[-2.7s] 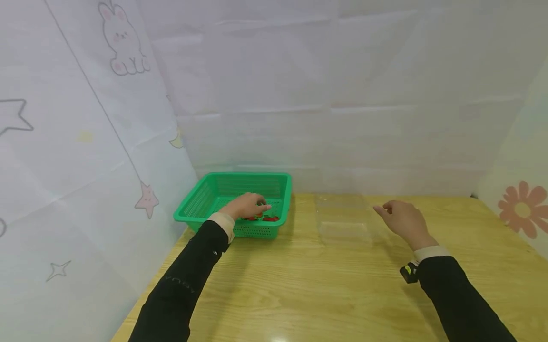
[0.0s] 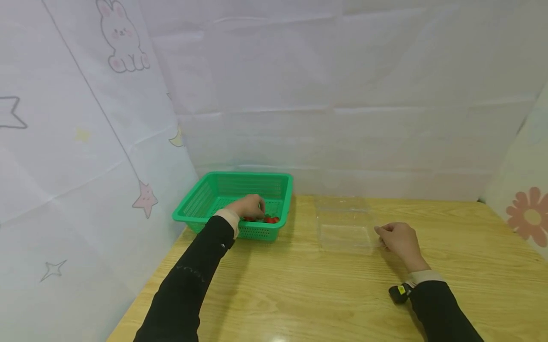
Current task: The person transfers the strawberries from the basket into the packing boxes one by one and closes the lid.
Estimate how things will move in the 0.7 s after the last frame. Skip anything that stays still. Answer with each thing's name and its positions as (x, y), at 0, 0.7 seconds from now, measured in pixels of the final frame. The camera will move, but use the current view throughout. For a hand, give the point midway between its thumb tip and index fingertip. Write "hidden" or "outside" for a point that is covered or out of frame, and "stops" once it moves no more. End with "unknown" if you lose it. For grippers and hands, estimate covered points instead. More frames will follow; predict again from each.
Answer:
left hand: (270, 217) (303, 202)

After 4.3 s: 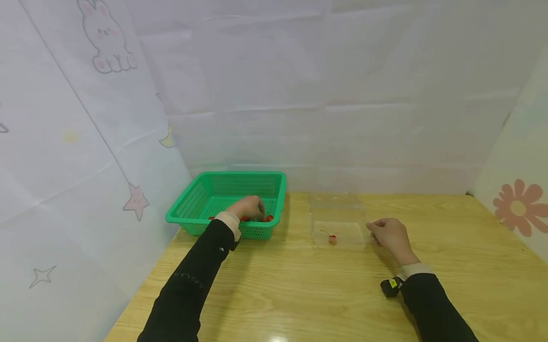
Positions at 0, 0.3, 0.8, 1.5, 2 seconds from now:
left hand: (269, 220) (272, 221) (273, 221) (275, 220) (274, 208)

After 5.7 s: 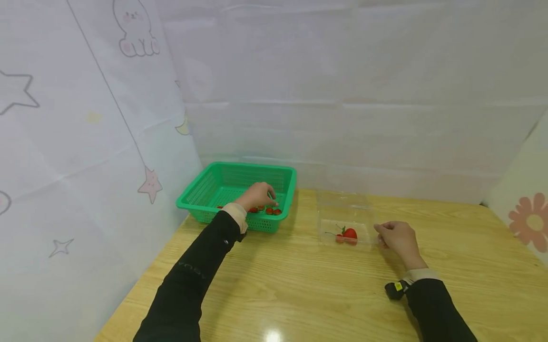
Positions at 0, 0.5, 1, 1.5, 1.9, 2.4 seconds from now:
left hand: (283, 203) (276, 216) (276, 216) (275, 216) (275, 215) (286, 200)

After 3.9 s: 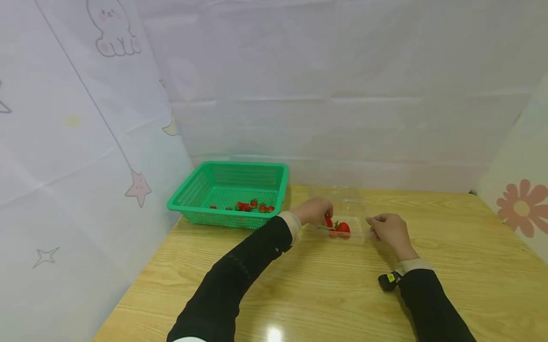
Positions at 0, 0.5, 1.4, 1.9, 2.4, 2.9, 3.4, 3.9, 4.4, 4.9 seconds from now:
left hand: (335, 223) (336, 226) (340, 225) (328, 211) (293, 191) (279, 205) (280, 212) stops

